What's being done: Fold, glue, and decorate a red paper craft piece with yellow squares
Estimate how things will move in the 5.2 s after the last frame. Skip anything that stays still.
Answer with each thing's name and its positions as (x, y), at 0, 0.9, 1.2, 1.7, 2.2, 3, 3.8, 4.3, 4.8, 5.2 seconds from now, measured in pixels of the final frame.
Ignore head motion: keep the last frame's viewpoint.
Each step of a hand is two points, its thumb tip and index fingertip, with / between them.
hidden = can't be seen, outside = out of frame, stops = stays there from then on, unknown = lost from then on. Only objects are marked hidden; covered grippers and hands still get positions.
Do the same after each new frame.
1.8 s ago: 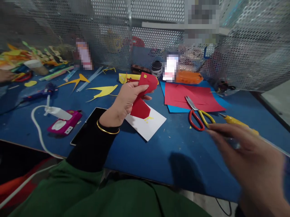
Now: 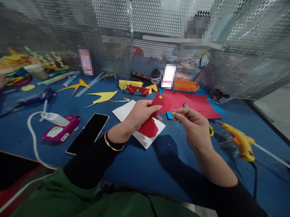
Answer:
red paper cutout: (153, 115) (161, 123) (160, 124) (160, 124) (160, 124) (159, 127) stops
left hand: (163, 107)/(163, 108) (172, 117)/(168, 115) (170, 118)/(168, 114) (170, 117)/(167, 114) (169, 117)/(167, 114) (170, 121)/(169, 123) stops
right hand: (174, 113)/(175, 112) (174, 117)/(176, 116) (173, 118)/(175, 117) (175, 115)/(176, 118) (170, 117)/(170, 121) (175, 117)/(175, 121) (175, 117)/(175, 121) (180, 114)/(182, 114) (175, 116)/(177, 115) (175, 116)/(178, 116)

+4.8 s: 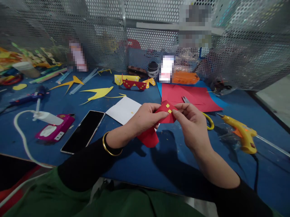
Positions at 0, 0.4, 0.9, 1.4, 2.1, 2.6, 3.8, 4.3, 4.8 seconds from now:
red paper cutout: (157, 123) (157, 123) (158, 123) (157, 123) (158, 124) (157, 124) (155, 117) stops
yellow hot glue gun: (242, 132) (242, 132) (242, 132) (242, 132) (242, 132) (242, 132) (244, 130) (251, 129) (265, 136)
small yellow paper square: (169, 111) (170, 111) (169, 111) (169, 112) (169, 113) (168, 114) (166, 104) (167, 104) (165, 102)
left hand: (168, 114)/(165, 119) (167, 113)/(165, 119) (167, 113)/(165, 119) (167, 113)/(164, 120) (166, 116)/(165, 121) (166, 118)/(166, 121) (164, 110)/(163, 112) stops
right hand: (171, 110)/(175, 108) (172, 110)/(175, 110) (171, 111)/(174, 109) (171, 111)/(175, 106) (170, 112)/(173, 106) (170, 112)/(174, 106) (238, 134)/(248, 148) (243, 134)/(251, 150) (249, 142)/(236, 137)

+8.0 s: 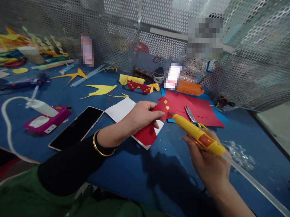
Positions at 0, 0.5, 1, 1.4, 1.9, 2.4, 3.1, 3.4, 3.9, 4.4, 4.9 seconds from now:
red paper cutout: (155, 121) (154, 121) (154, 121) (154, 121) (153, 119) (150, 113) (142, 101) (141, 101) (142, 103) (143, 106) (151, 117)
yellow hot glue gun: (201, 137) (202, 137) (202, 137) (205, 136) (229, 128) (262, 147) (249, 151) (243, 153) stops
small yellow paper square: (167, 107) (167, 107) (167, 107) (167, 106) (165, 105) (163, 98) (151, 85) (150, 84) (151, 87) (153, 91) (164, 105)
small yellow paper square: hidden hidden hidden hidden hidden hidden (147, 126) (147, 126) (150, 125) (153, 123) (159, 119)
left hand: (164, 113)/(165, 118) (164, 113)/(165, 117) (164, 113)/(165, 117) (164, 112)/(164, 115) (162, 111)/(162, 114) (161, 104)/(162, 105) (150, 93)/(152, 94) (149, 92)/(150, 92) (150, 95)/(151, 96) (151, 97)/(151, 100) (160, 110)/(158, 114)
right hand: (184, 136)/(190, 130) (184, 136)/(191, 130) (185, 136)/(191, 130) (187, 135)/(192, 130) (208, 134)/(211, 143) (241, 145)/(244, 149) unknown

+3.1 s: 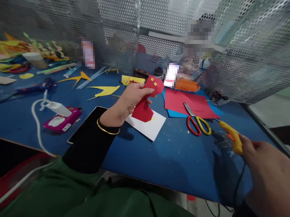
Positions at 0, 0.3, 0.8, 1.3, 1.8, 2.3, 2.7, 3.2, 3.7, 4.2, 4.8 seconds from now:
red paper cutout: (147, 98) (146, 98) (147, 100) (148, 102) (155, 112) (159, 110) (158, 111) (158, 113) stops
small yellow paper square: (155, 84) (154, 83) (154, 86) (156, 89) (166, 101) (169, 99) (167, 100) (170, 101) (172, 102) (173, 103) (170, 103)
small yellow paper square: (153, 119) (153, 119) (155, 118) (157, 118) (162, 113) (168, 108) (174, 104) (171, 105) (169, 106) (170, 106) (176, 107)
left hand: (154, 91)/(155, 92) (153, 90)/(154, 90) (153, 92)/(155, 93) (155, 95)/(155, 97) (163, 106)/(161, 109) (161, 106)/(162, 105) (162, 107)/(165, 107) (164, 108)/(167, 110) (168, 107)/(169, 108) (168, 108)/(169, 109) (165, 109)/(160, 101)

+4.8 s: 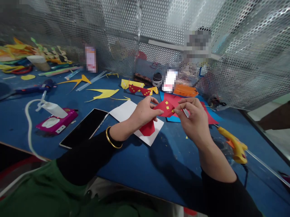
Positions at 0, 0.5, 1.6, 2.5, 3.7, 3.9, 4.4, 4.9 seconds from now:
red paper cutout: (156, 117) (155, 118) (156, 119) (156, 119) (156, 119) (156, 119) (163, 123) (164, 106)
small yellow paper square: (168, 107) (167, 109) (167, 109) (167, 109) (167, 109) (167, 110) (172, 114) (178, 118)
small yellow paper square: (173, 111) (167, 114) (167, 114) (168, 114) (168, 113) (168, 114) (174, 115) (181, 116)
left hand: (163, 112)/(158, 105) (163, 114)/(163, 111) (163, 114)/(163, 111) (163, 114)/(163, 112) (163, 114)/(162, 111) (164, 114)/(163, 112) (163, 124)/(161, 123) (153, 94)/(151, 93)
right hand: (176, 109)/(175, 111) (171, 112)/(170, 114) (167, 112)/(172, 107) (167, 112)/(172, 107) (168, 112)/(171, 108) (169, 110)/(173, 107) (167, 115)/(165, 111) (180, 106)/(181, 103)

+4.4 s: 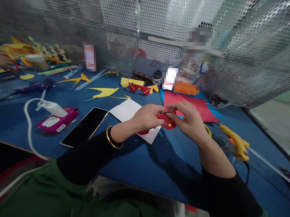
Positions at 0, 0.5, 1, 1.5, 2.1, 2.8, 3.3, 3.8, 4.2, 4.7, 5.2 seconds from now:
red paper cutout: (163, 121) (165, 104) (163, 108) (161, 111) (161, 112) (160, 116) (162, 118) (162, 119) (160, 119) (162, 122) (160, 120)
yellow hot glue gun: (237, 142) (237, 142) (237, 142) (237, 142) (237, 142) (237, 140) (286, 141) (204, 141) (173, 116) (175, 118) (192, 114)
small yellow paper square: (173, 112) (179, 116) (175, 119) (173, 122) (173, 122) (173, 126) (175, 130) (174, 132) (173, 134) (171, 136) (169, 138)
small yellow paper square: (175, 113) (182, 113) (178, 116) (175, 120) (175, 120) (176, 122) (179, 127) (177, 129) (177, 131) (175, 134) (174, 137)
left hand: (164, 122)/(162, 121) (153, 91)/(151, 90) (148, 105)/(147, 101) (149, 107)/(148, 98) (147, 110)/(143, 101) (149, 112)/(144, 101) (150, 113)/(144, 102) (151, 112)/(143, 101) (152, 115)/(152, 104) (155, 118)/(150, 111) (154, 113)/(152, 114)
right hand: (167, 113)/(165, 109) (181, 104)/(181, 101) (176, 107)/(176, 104) (171, 111)/(171, 109) (173, 110)/(173, 109) (231, 142)/(233, 157) (261, 155)/(250, 148) (202, 147)/(191, 136) (163, 119)/(163, 116) (164, 121)/(164, 118) (177, 119)/(175, 113)

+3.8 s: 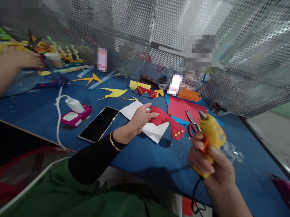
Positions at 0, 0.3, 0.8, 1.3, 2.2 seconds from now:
red paper cutout: (169, 121) (167, 120) (170, 123) (168, 121) (162, 118)
yellow hot glue gun: (210, 137) (182, 118) (183, 119) (197, 117) (179, 126)
small yellow paper square: (179, 133) (178, 134) (177, 136) (175, 137) (169, 135)
small yellow paper square: (183, 131) (182, 132) (181, 134) (180, 137) hidden
left hand: (160, 114)/(152, 103) (160, 116)/(160, 107) (163, 119)/(158, 113) (162, 115)/(160, 115) (161, 112)/(160, 113)
right hand: (208, 143)/(198, 135) (172, 120)/(171, 118) (173, 122)/(172, 120) (184, 121)/(183, 116) (169, 130)/(173, 128)

